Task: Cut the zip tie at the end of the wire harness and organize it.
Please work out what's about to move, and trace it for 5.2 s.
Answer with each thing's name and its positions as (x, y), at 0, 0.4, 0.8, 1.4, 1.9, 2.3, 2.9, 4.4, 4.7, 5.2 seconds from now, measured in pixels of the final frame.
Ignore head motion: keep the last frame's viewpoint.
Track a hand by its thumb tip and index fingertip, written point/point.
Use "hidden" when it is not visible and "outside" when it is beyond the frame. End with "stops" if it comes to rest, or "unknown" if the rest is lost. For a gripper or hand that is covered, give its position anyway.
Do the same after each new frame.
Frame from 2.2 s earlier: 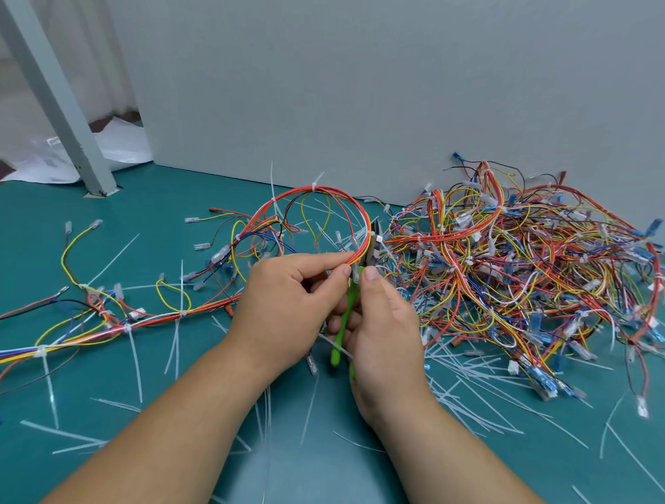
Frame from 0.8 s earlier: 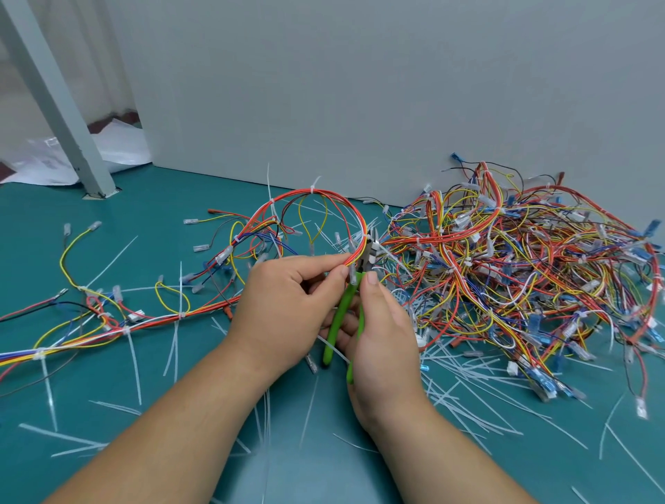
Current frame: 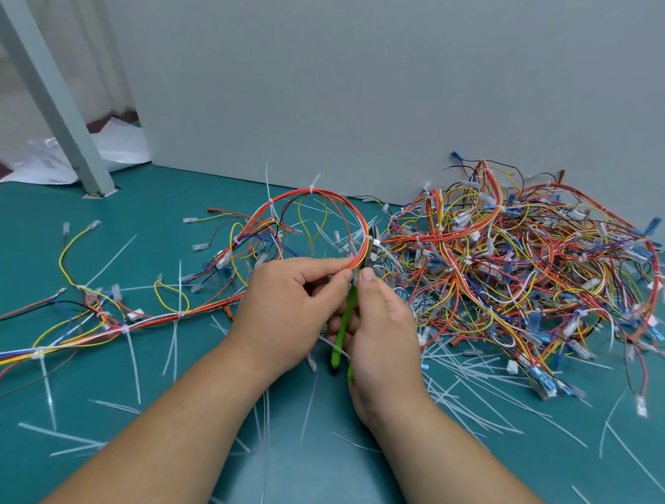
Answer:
right hand: (361, 271)/(333, 295) (361, 271)/(330, 278) (362, 274)/(330, 281) (362, 273)/(331, 282) (364, 273)/(332, 284) (360, 271)/(330, 286) (359, 273)/(330, 291) (362, 271)/(328, 282) (360, 274)/(330, 287) (358, 272)/(327, 288)

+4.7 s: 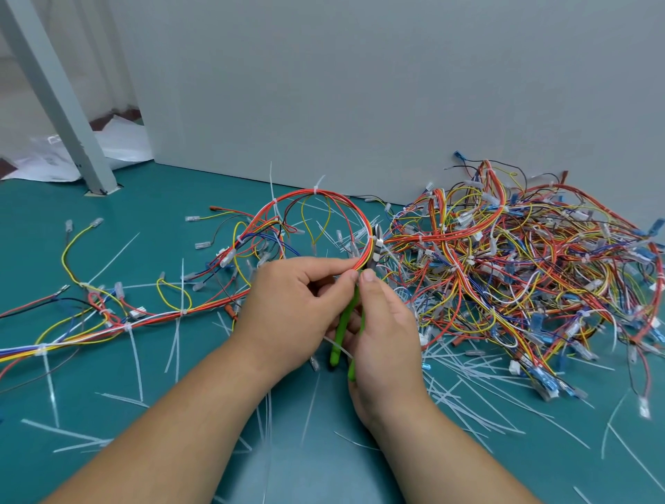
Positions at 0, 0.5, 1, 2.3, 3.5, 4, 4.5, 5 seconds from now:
green-handled cutting pliers: (355, 295) (353, 297) (351, 298) (352, 292) (377, 291) (380, 291) (371, 294) (388, 295)
red and yellow wire harness with zip ties: (315, 190) (313, 189) (314, 190) (307, 180) (312, 186) (315, 191) (307, 179) (304, 172)
left hand: (352, 273)/(366, 263) (354, 273)/(369, 261) (352, 273)/(367, 262) (341, 259)/(356, 245) (351, 266)/(357, 259) (359, 278)/(362, 264) (350, 262)/(339, 242) (338, 257)/(342, 229)
right hand: (364, 274)/(332, 287) (361, 272)/(330, 288) (365, 272)/(333, 287) (350, 274)/(325, 279) (345, 283)/(349, 272) (376, 267)/(360, 267) (344, 276)/(350, 273) (357, 278)/(371, 274)

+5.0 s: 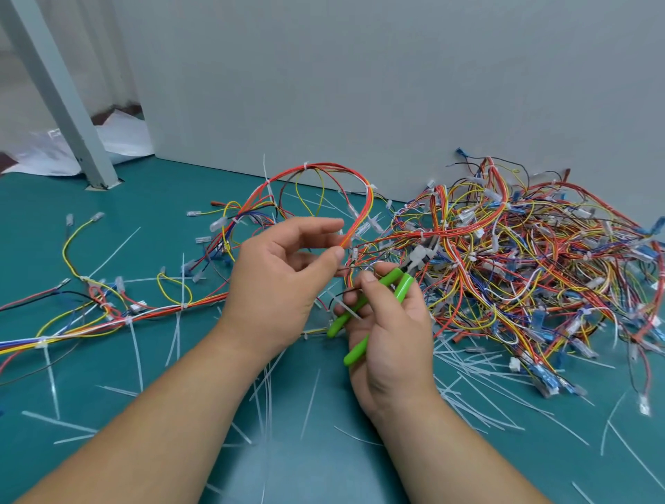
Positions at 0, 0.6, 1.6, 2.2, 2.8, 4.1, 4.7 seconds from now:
green-handled cutting pliers: (389, 291) (366, 285) (387, 290) (351, 290) (347, 295) (334, 304) (338, 301)
red and yellow wire harness with zip ties: (306, 166) (310, 171) (308, 177) (294, 169) (301, 171) (296, 170) (303, 203)
left hand: (339, 252)/(343, 224) (340, 251)/(341, 242) (344, 276)/(350, 278) (301, 225)/(323, 233) (334, 243)/(350, 237) (315, 238)/(321, 235) (312, 238)/(320, 234)
right hand: (358, 274)/(372, 269) (331, 287)/(337, 263) (361, 279)/(363, 246) (329, 313)/(320, 261) (325, 306)/(325, 249) (326, 287)/(298, 285) (337, 282)/(292, 275)

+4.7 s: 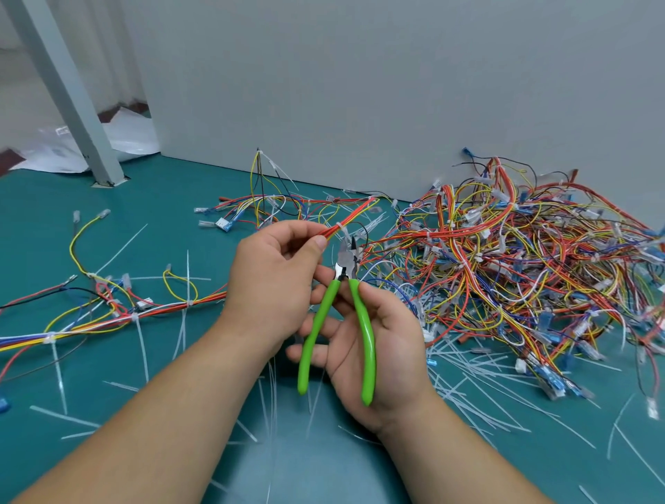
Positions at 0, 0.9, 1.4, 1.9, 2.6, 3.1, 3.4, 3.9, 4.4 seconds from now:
green-handled cutting pliers: (344, 300) (352, 299) (343, 299) (340, 299) (341, 298) (360, 283) (372, 276) (368, 282) (362, 285)
left hand: (318, 237)/(327, 233) (323, 246)/(335, 242) (330, 244)/(341, 241) (326, 243)/(336, 242) (309, 228)/(312, 232) (312, 232)/(313, 241) (310, 234)/(320, 251) (331, 241)/(342, 249) (324, 241)/(339, 257)
right hand: (344, 282)/(298, 274) (351, 273)/(309, 271) (338, 281)/(313, 278) (336, 277)/(306, 286) (338, 277)/(308, 286) (365, 265)/(321, 265) (386, 255)/(337, 249) (373, 267)/(334, 258) (354, 277)/(334, 263)

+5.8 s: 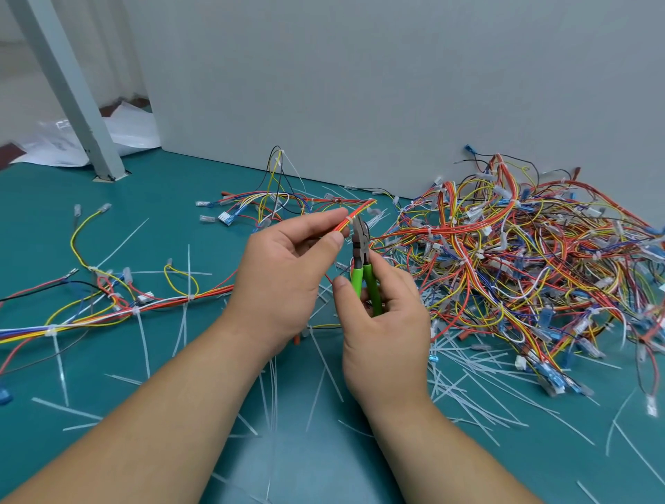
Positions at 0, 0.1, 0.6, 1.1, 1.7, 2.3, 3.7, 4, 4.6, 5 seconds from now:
green-handled cutting pliers: (363, 276) (359, 278) (362, 276) (360, 273) (374, 277) (386, 278) (366, 283) (325, 311) (367, 297) (386, 288)
left hand: (336, 234)/(347, 208) (333, 232)/(348, 210) (343, 234)/(358, 213) (344, 235)/(356, 215) (334, 255)/(356, 226) (365, 263)/(353, 251) (324, 222)/(337, 262) (332, 224)/(335, 255) (291, 238)/(302, 239) (340, 251)/(349, 249)
right hand: (335, 278)/(354, 248) (331, 281)/(353, 249) (337, 279)/(349, 251) (336, 269)/(343, 243) (353, 268)/(349, 245) (372, 262)/(367, 242) (351, 275)/(346, 246) (301, 307)/(297, 262) (347, 299)/(336, 245) (380, 270)/(363, 234)

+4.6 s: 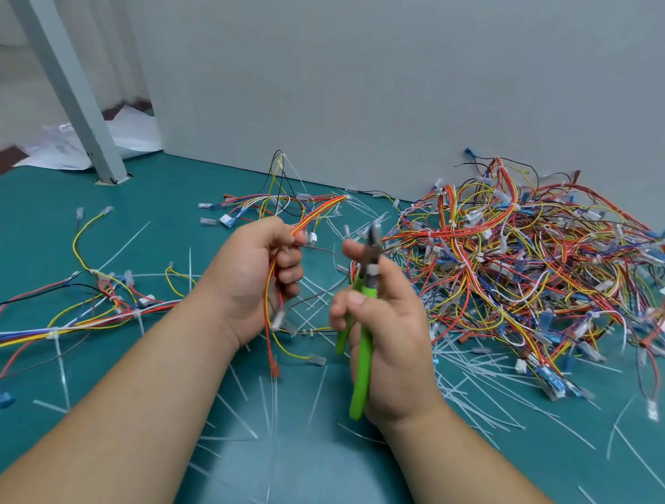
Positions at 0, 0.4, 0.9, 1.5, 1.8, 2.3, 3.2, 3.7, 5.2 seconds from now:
green-handled cutting pliers: (367, 300) (386, 292) (388, 295) (387, 296) (388, 301) (352, 315) (375, 310) (372, 308) (375, 277)
red and yellow wire harness with zip ties: (310, 200) (313, 199) (311, 199) (323, 206) (334, 220) (341, 231) (365, 231) (357, 241) (319, 203)
left hand: (292, 242)/(302, 243) (340, 255)/(350, 253) (330, 242)/(330, 251) (332, 273)/(326, 290) (340, 254)/(350, 291) (341, 261)/(343, 263) (346, 261)/(352, 272) (334, 256)/(364, 255) (317, 225)/(330, 216)
right hand: (347, 303)/(336, 249) (380, 273)/(364, 238) (382, 274)/(367, 255) (378, 278)/(367, 238) (376, 282)/(365, 243) (330, 321)/(306, 278) (361, 291)/(351, 243) (353, 310)/(330, 270) (347, 287)/(347, 253)

